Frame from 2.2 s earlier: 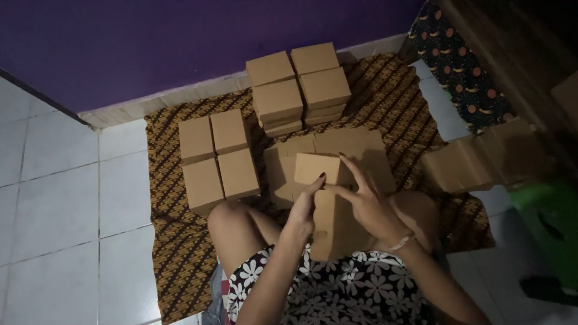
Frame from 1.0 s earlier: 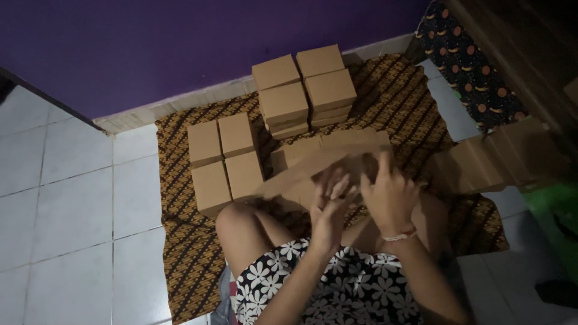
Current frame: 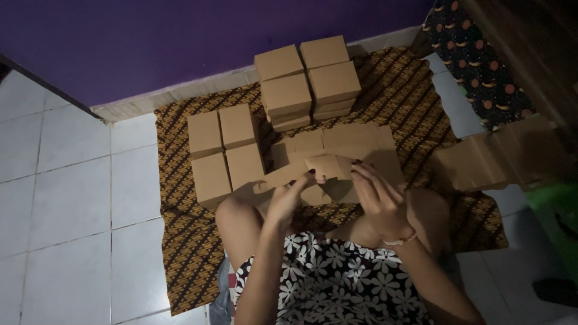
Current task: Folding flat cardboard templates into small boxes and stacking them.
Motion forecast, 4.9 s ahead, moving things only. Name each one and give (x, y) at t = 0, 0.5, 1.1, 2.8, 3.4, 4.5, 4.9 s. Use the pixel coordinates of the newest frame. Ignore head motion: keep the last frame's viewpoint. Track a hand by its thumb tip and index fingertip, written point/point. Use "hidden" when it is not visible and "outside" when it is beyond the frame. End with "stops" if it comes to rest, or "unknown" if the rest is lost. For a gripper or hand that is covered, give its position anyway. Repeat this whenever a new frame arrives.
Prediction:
brown cardboard box template: (323, 185) (320, 187) (310, 192) (307, 189) (303, 187) (298, 182) (306, 178)
left hand: (318, 171)/(305, 173) (320, 179)/(304, 170) (317, 197)/(325, 173) (315, 194)/(328, 177) (333, 192)/(329, 178) (333, 180)/(316, 180) (313, 176)/(295, 176)
right hand: (353, 168)/(352, 170) (359, 157)/(361, 160) (345, 166)/(345, 165) (344, 169)/(346, 168) (337, 173)/(337, 167) (338, 185)/(328, 177) (326, 203)/(332, 167)

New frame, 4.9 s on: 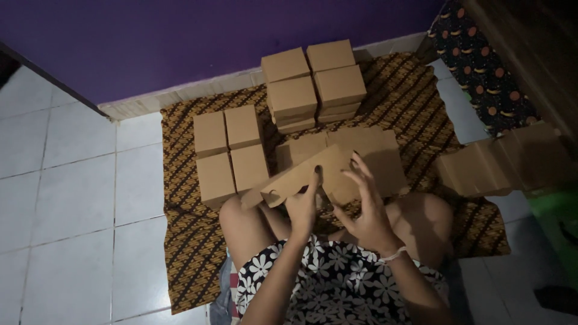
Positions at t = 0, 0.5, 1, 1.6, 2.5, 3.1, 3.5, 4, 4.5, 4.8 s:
brown cardboard box template: (312, 179) (310, 180) (316, 194) (324, 187) (334, 190) (340, 188) (340, 188) (338, 185) (335, 185) (328, 178)
left hand: (319, 176)/(301, 176) (331, 184)/(323, 173) (342, 216)/(334, 205) (307, 174)/(310, 185) (332, 172)/(323, 177) (336, 180)/(337, 165) (341, 180)/(340, 169) (338, 182)/(338, 166) (337, 183)/(337, 169) (337, 180)/(332, 162)
right hand: (332, 204)/(338, 168) (329, 200)/(338, 162) (339, 187)/(333, 182) (342, 192)/(334, 182) (361, 174)/(358, 166) (354, 168)/(356, 162) (351, 170)/(352, 167) (351, 171)/(351, 167) (347, 175)/(347, 170) (351, 176)/(349, 173)

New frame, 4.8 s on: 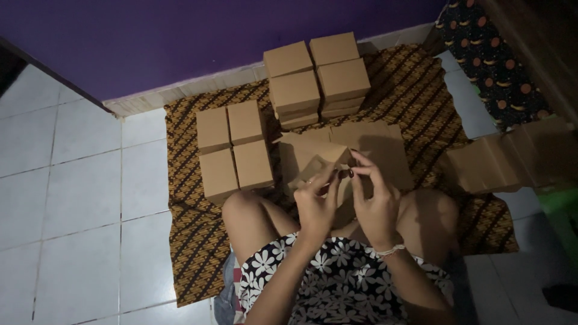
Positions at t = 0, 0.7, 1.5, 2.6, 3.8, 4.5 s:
brown cardboard box template: (330, 176) (324, 166) (324, 166) (351, 194) (317, 160) (314, 161)
left hand: (338, 178)/(334, 160) (321, 166)/(317, 160) (353, 194)/(349, 189) (345, 193)/(350, 196) (335, 169)/(340, 172) (338, 174)/(334, 168)
right hand: (353, 174)/(351, 171) (337, 196)/(328, 183) (350, 178)/(372, 140) (356, 171)/(354, 169) (343, 156)/(351, 164) (343, 152)/(347, 158)

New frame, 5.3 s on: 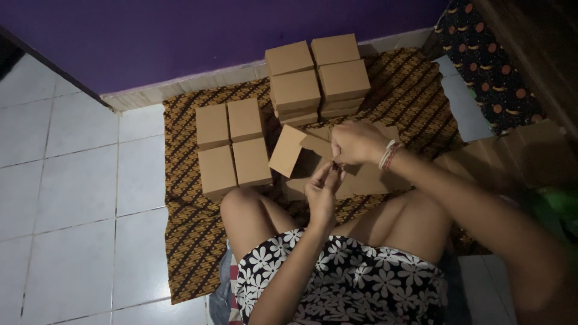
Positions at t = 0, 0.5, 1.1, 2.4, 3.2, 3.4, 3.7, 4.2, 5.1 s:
brown cardboard box template: (314, 158) (317, 161) (316, 163) (339, 169) (313, 150) (318, 152) (308, 161) (296, 163) (287, 165)
left hand: (337, 169)/(336, 161) (339, 171)/(338, 159) (322, 162)/(325, 153) (295, 172)/(291, 158) (295, 179)/(281, 171) (307, 184)/(289, 173) (301, 178)/(282, 169) (298, 170)/(279, 159) (260, 156)/(270, 157)
right hand: (344, 155)/(348, 162) (335, 156)/(345, 161) (336, 163)/(331, 157) (377, 152)/(369, 133) (357, 170)/(376, 110) (360, 174)/(369, 114) (364, 183)/(352, 137) (340, 194)/(332, 156) (327, 187)/(314, 155)

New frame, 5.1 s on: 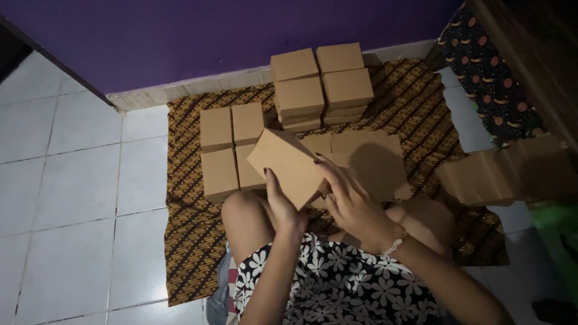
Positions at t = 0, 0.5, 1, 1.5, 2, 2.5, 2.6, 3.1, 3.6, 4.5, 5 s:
brown cardboard box template: (289, 168) (288, 170) (291, 173) (308, 173) (304, 173) (341, 176) (340, 180) (281, 183) (265, 157) (228, 160) (214, 170)
left hand: (263, 158)/(272, 160) (266, 169)/(282, 167) (266, 185)/(284, 172) (269, 182)/(288, 169) (274, 182)/(293, 170) (324, 196)/(313, 184) (316, 199)/(274, 177) (278, 195)/(249, 187) (245, 212)/(219, 206) (249, 211)/(222, 201) (250, 212)/(222, 203)
right hand: (329, 191)/(316, 159) (326, 190)/(313, 165) (322, 213)/(327, 179) (348, 181)/(338, 147) (337, 190)/(330, 172) (347, 214)/(363, 194) (346, 215)/(361, 192) (315, 195)/(330, 173) (279, 152)/(288, 140) (246, 155)/(248, 142) (228, 163)/(233, 150)

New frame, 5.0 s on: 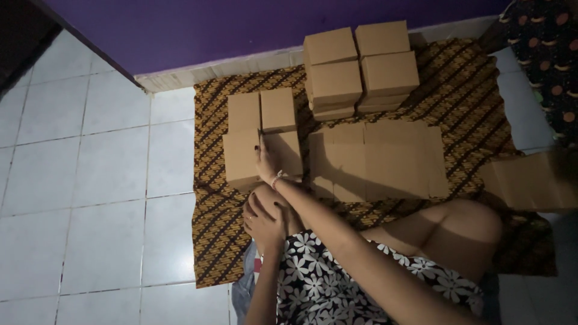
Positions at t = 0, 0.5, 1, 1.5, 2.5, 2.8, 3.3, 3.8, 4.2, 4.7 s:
brown cardboard box template: (377, 161) (377, 161) (377, 161) (376, 161) (402, 148) (426, 170) (409, 188) (399, 214) (383, 234) (376, 204)
left hand: (278, 203)/(251, 192) (279, 203)/(252, 191) (278, 204)/(252, 192) (276, 203)/(252, 191) (313, 210)/(298, 188) (351, 180)/(335, 153) (385, 192)/(397, 182) (393, 182)/(403, 171) (403, 185)/(406, 196) (419, 204)/(390, 180)
right hand: (256, 151)/(261, 137) (258, 149)/(267, 136) (342, 195)/(347, 168) (341, 203)/(349, 183) (465, 182)/(464, 185) (475, 214)/(472, 193) (514, 204)/(553, 155) (448, 204)/(446, 200) (448, 205)/(441, 200) (426, 196)/(423, 194)

